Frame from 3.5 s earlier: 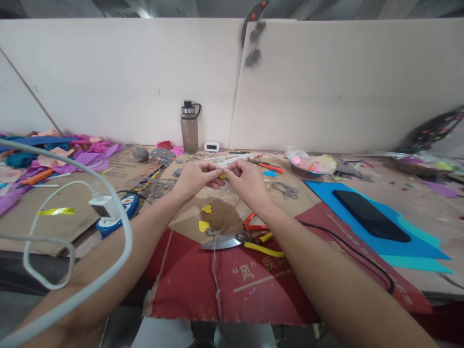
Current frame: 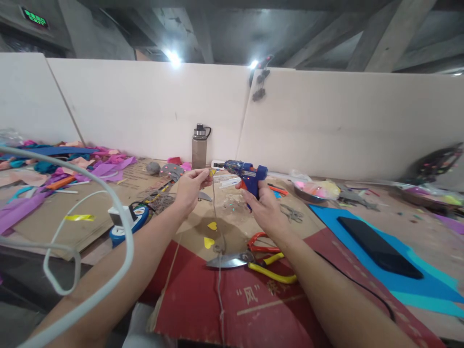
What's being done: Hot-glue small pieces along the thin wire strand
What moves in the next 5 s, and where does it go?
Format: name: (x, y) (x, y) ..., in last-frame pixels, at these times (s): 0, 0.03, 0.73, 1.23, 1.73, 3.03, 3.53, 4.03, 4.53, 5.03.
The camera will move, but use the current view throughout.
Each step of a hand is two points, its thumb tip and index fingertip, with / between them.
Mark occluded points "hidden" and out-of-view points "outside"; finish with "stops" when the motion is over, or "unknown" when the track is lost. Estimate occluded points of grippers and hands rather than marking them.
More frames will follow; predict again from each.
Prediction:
small yellow piece on thin grey strand: (212, 173) (213, 173) (213, 172) (212, 171) (214, 172) (219, 177) (222, 178) (224, 179) (225, 181) (231, 181)
blue hot glue gun: hidden hidden (242, 179) (244, 179) (243, 179) (258, 200) hidden hidden hidden hidden
left hand: (211, 170)/(211, 173) (211, 170)/(211, 173) (212, 170)/(212, 171) (212, 169)/(210, 171) (213, 170)/(211, 172) (217, 176)/(219, 174) (223, 174)/(221, 177) (223, 176)/(221, 178) (223, 178)/(222, 180) (225, 177)/(227, 177)

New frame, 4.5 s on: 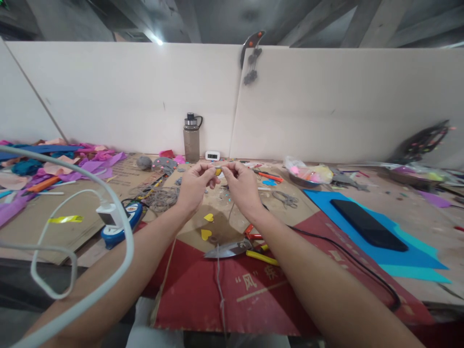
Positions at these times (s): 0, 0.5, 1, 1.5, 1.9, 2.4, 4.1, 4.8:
small yellow piece on thin grey strand: (218, 172) (224, 172) (221, 176) (218, 175) (220, 177) (221, 178) (204, 163) (204, 163)
blue hot glue gun: hidden hidden hidden hidden hidden hidden (243, 184) (240, 164)
left hand: (216, 169)/(215, 171) (218, 168)/(221, 168) (223, 175)/(223, 175) (219, 170)/(219, 176) (221, 173)/(221, 179) (225, 177)/(223, 179) (202, 160)/(202, 162) (204, 159)/(203, 163)
right hand: (224, 167)/(224, 173) (231, 167)/(230, 173) (227, 171)/(227, 177) (225, 171)/(223, 172) (226, 171)/(225, 177) (227, 172)/(227, 178) (241, 188)/(244, 187) (238, 181)/(235, 171)

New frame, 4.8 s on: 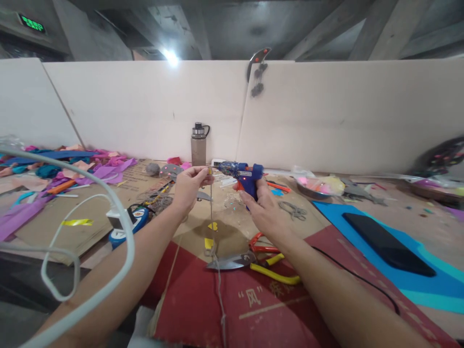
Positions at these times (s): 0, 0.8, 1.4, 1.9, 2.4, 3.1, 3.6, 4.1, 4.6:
small yellow piece on thin grey strand: (210, 171) (212, 172) (209, 170) (213, 172) (209, 171) (218, 176) (220, 176) (223, 178) (225, 180)
blue hot glue gun: (245, 174) (243, 177) (246, 176) (244, 177) (254, 176) (263, 204) stops
left hand: (210, 168)/(209, 171) (212, 168)/(212, 172) (210, 167)/(209, 171) (213, 169)/(213, 172) (209, 169)/(208, 172) (215, 175)/(218, 175) (221, 173)/(221, 174) (225, 176)/(226, 176) (229, 179)/(227, 180)
right hand: (243, 190)/(241, 180) (241, 193)/(238, 184) (244, 192)/(241, 182) (242, 193)/(238, 183) (250, 188)/(249, 181) (216, 182)/(228, 176) (227, 176)/(226, 177) (231, 171)/(231, 180) (232, 172)/(233, 181)

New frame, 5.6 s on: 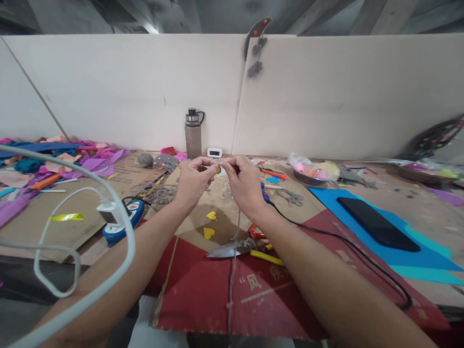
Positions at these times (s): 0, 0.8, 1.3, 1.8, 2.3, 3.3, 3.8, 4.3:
small yellow piece on thin grey strand: (218, 168) (222, 172) (221, 172) (218, 168) (212, 160) (205, 159) (206, 164) (208, 166)
blue hot glue gun: (264, 192) (264, 192) (264, 192) (264, 192) (264, 192) (252, 188) (269, 160) (250, 166)
left hand: (219, 164)/(217, 167) (225, 170)/(223, 170) (225, 170)/(221, 173) (217, 164)/(217, 168) (210, 156)/(210, 159) (202, 156)/(201, 159) (205, 160)/(203, 164) (207, 163)/(204, 168)
right hand: (225, 162)/(224, 169) (225, 167)/(225, 172) (224, 166)/(225, 172) (225, 170)/(226, 174) (219, 173)/(222, 182) (253, 195)/(258, 197) (258, 176)/(260, 170) (242, 179)/(242, 176)

